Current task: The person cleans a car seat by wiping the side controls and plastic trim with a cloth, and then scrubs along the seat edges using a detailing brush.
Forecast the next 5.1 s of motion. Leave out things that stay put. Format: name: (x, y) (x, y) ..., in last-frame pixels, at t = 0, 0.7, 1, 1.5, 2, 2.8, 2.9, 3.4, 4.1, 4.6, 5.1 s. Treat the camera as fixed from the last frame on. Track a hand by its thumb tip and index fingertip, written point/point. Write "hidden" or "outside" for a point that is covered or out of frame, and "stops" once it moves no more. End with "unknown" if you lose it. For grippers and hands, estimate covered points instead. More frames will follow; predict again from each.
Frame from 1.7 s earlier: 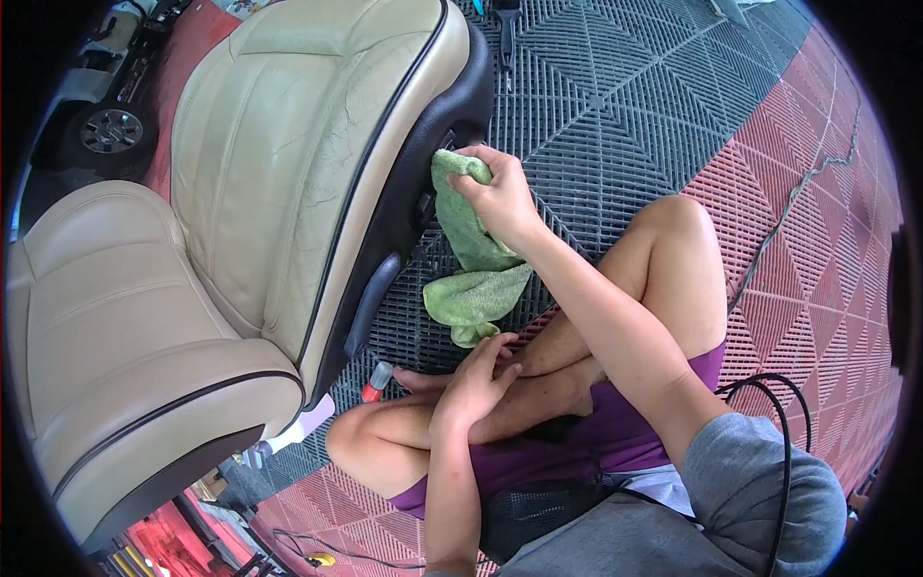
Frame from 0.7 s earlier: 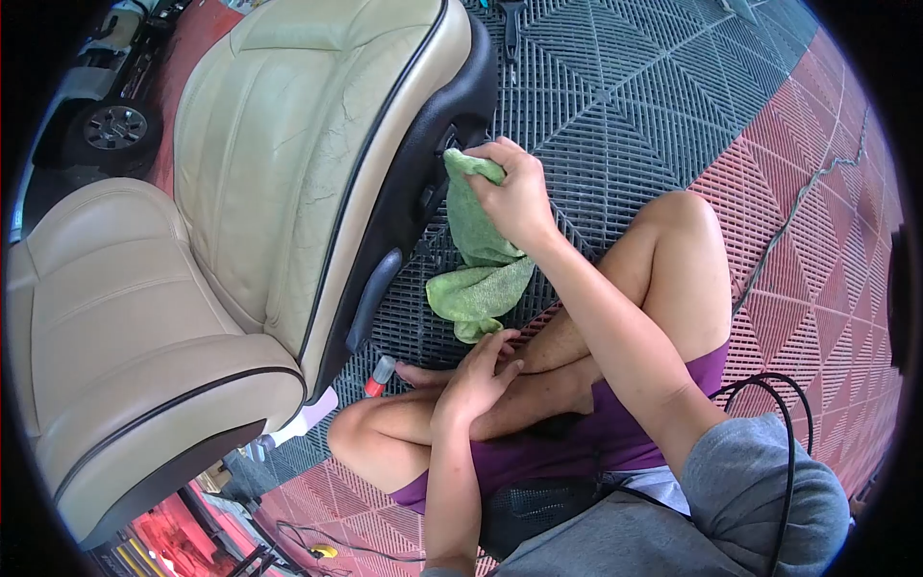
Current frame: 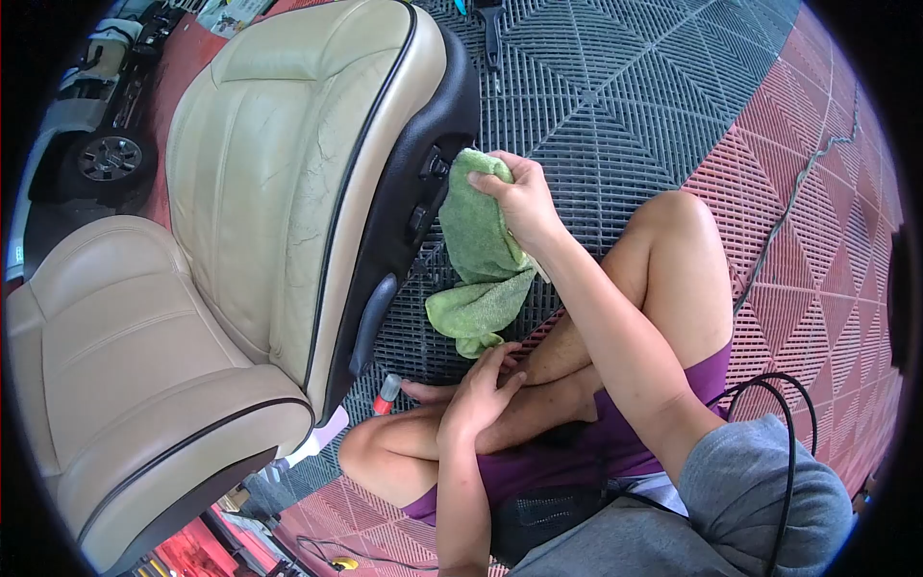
green microfiber cloth: (479, 252) (492, 250) (504, 246) (502, 255) (504, 254) (488, 257) (475, 262) (478, 270) (477, 270) (480, 262) (482, 261)
thin wooden stick: hidden (547, 270) (556, 252) (569, 223) (562, 211) hidden hidden hidden hidden hidden hidden
left hand: (521, 376)/(515, 344) (460, 311)/(450, 287) (465, 246)/(424, 181) (450, 248)/(421, 176) (501, 295)/(463, 233) (527, 403)/(523, 374) (527, 403)/(524, 374) (524, 403)/(519, 375) (526, 396)/(520, 369) (525, 397)/(518, 370) (527, 389)/(520, 362)
right hand: (465, 179)/(460, 171) (472, 174)/(465, 171) (498, 162)/(497, 156) (473, 160)/(467, 144) (462, 169)/(456, 153) (459, 170)/(459, 159) (444, 182)/(447, 172) (469, 193)/(463, 171) (463, 204)/(456, 183) (467, 188)/(458, 168) (465, 187)/(456, 166)

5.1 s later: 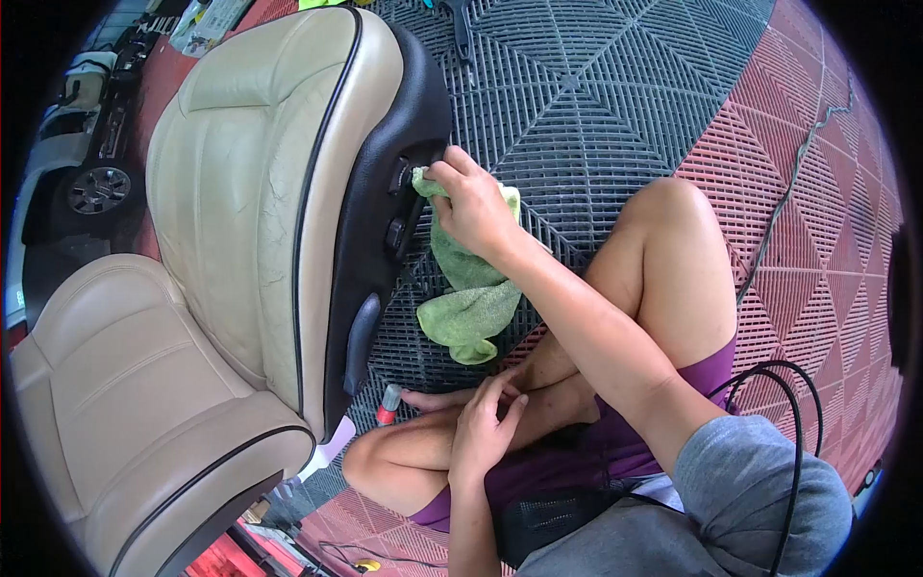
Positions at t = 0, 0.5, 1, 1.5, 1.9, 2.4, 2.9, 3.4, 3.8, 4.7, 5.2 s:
green microfiber cloth: (466, 271) (460, 268) (459, 263) (446, 268) (441, 271) (454, 268) (453, 274) (457, 268) (462, 269) (467, 269) (456, 282)
thin wooden stick: hidden (458, 284) (466, 280) (450, 291) (450, 303) (489, 284) (465, 273) hidden hidden (526, 273) (507, 363)
left hand: (523, 397)/(515, 370) (523, 400)/(516, 373) (523, 399)/(515, 372) (523, 399)/(516, 371) (524, 398)/(516, 371) (523, 399)/(516, 371) (523, 400)/(514, 373) (523, 399)/(515, 372) (523, 399)/(514, 374) (522, 401)/(516, 373) (519, 422)/(511, 392)
right hand: (441, 195)/(429, 174) (431, 190)/(435, 175) (443, 185)/(446, 180) (425, 195)/(426, 190) (416, 199)/(417, 198) (432, 189)/(431, 186) (427, 198)/(428, 197) (431, 189)/(431, 184) (432, 196)/(428, 191) (457, 189)/(452, 182) (434, 199)/(435, 186)

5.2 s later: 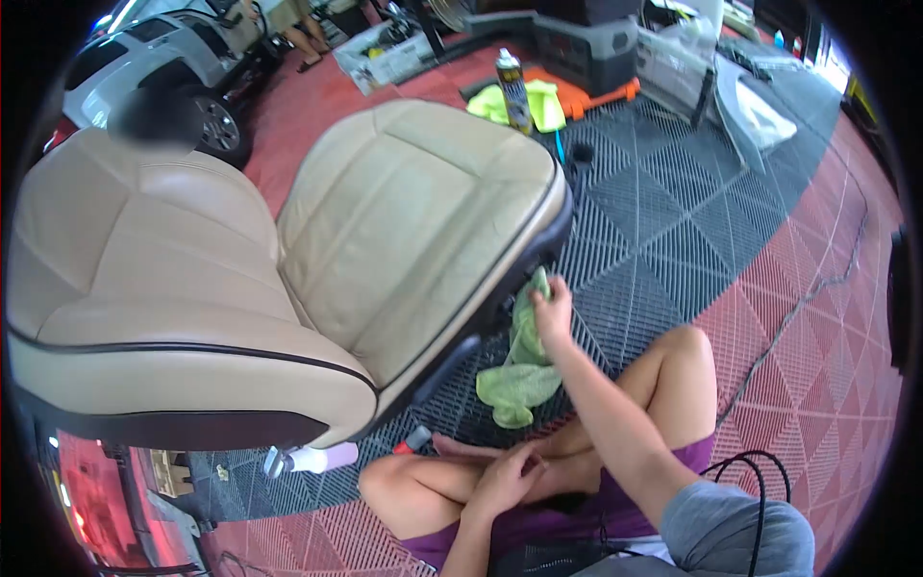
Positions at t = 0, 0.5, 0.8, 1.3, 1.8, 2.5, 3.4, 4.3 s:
green microfiber cloth: (522, 358) (511, 402) (538, 447) (558, 432) (580, 452) (592, 435) (614, 410) (560, 364)
thin wooden stick: (568, 404) (574, 441) (602, 495) hidden hidden (580, 388) stops
left hand: (544, 465)/(543, 441) (499, 442)/(502, 433) (536, 463)/(522, 442) (512, 474)/(502, 469) (533, 505)/(521, 503) (619, 492)/(631, 458) (586, 457)/(592, 437) (572, 336)/(541, 205)
right hand: (532, 294)/(536, 287) (528, 397)/(531, 380) (558, 445)/(564, 411) (629, 364)/(631, 336) (637, 375)/(621, 358) (635, 475)/(637, 450) (638, 376)/(651, 377) (622, 276)/(616, 271)

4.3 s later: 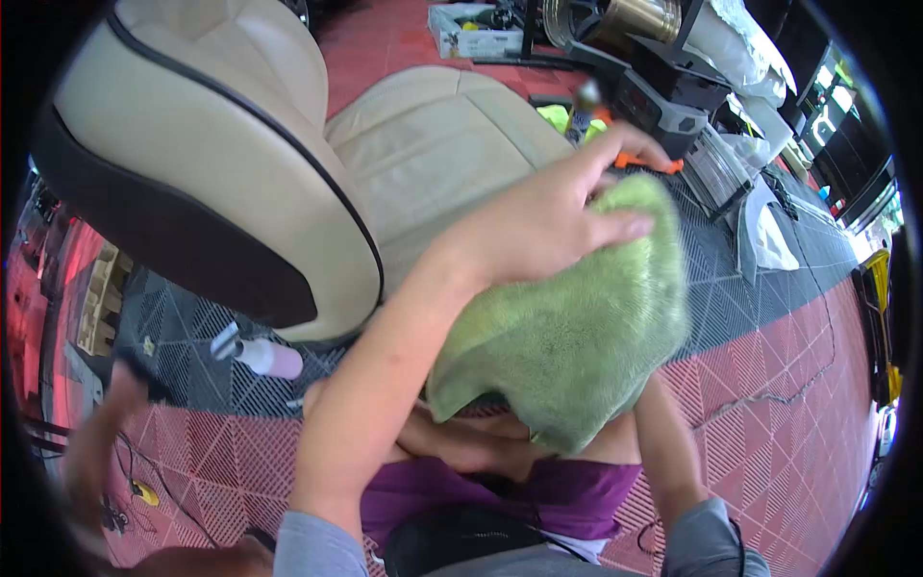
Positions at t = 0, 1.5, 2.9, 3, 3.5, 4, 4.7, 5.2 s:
green microfiber cloth: (577, 325) (499, 331) (463, 354) (455, 367) (488, 343) (508, 337) (460, 366) (419, 362)
left hand: (642, 272)/(639, 192) (393, 422)/(397, 418) (396, 418)/(400, 411) (394, 421)/(398, 414) (394, 420)/(399, 416) stops
right hand: (633, 286)/(628, 282) (468, 332)/(463, 311) (451, 349)/(426, 340) (456, 354)/(432, 346) (461, 342)/(451, 328) (498, 338)/(485, 326) (455, 340)/(456, 315) (418, 356)/(422, 329)

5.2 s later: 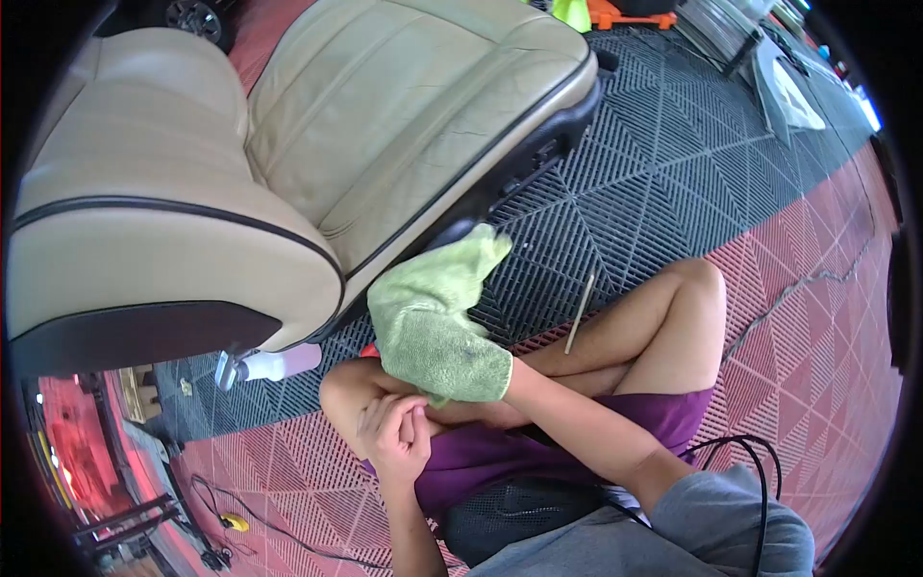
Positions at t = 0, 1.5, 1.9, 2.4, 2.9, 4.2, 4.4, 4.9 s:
green microfiber cloth: (433, 314) (631, 344) (713, 305) (596, 385) (458, 465) (363, 129) stops
gray and red detailing brush: (368, 351) (368, 351) (368, 351) (368, 351) (368, 351) (341, 403) (310, 463) (469, 433)
left hand: (419, 407)/(422, 402) (337, 442)/(329, 417) (308, 410)/(301, 398) (537, 459)/(505, 388) (422, 531)/(409, 464) (322, 436)/(317, 428) (285, 506)/(277, 497) (203, 491)/(169, 468)
right hand: (430, 308)/(423, 276) (585, 409)/(565, 338) (641, 316)/(625, 250) (613, 383)/(574, 339) (682, 411)/(644, 366) (578, 431)/(568, 415) (466, 504)/(436, 477) (383, 495)/(380, 468)

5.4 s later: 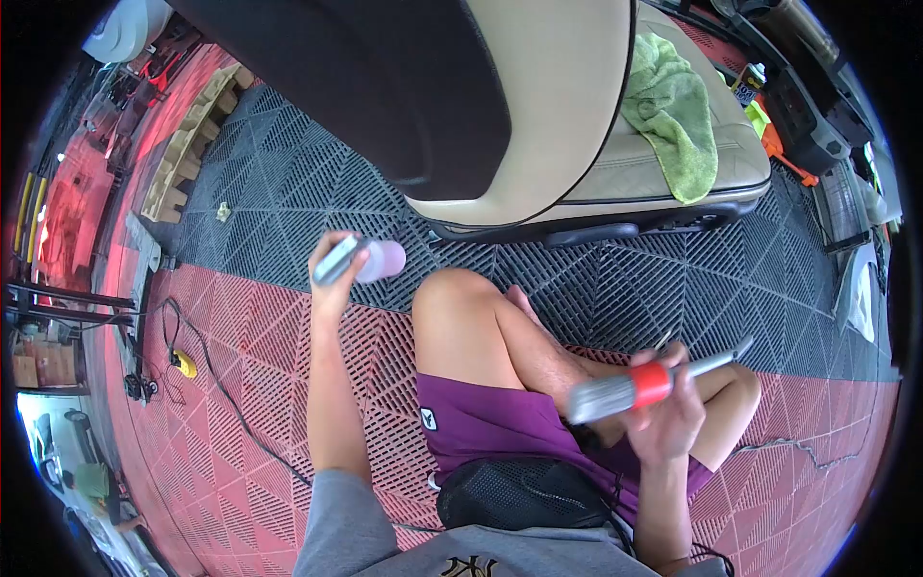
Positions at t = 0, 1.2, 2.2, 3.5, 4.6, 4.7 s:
green microfiber cloth: (674, 113) (674, 113) (674, 113) (674, 113) (721, 106) (740, 118)
gray and red detailing brush: (658, 381) (310, 367) (316, 364) (737, 322) (774, 334) (775, 334)
spray bottle with pink liquid: (365, 260) (353, 447) (354, 448) (344, 424) hidden hidden
left hand: (366, 253)/(355, 242) (353, 444)/(339, 433) (349, 446)/(339, 438) (342, 432)/(325, 426) (713, 79)/(673, 30) (718, 132)/(695, 69)
right hand: (692, 367)/(669, 358) (324, 327)/(325, 348) (329, 326)/(329, 343) (741, 336)/(724, 309) (756, 331)/(756, 318) (753, 324)/(754, 313)

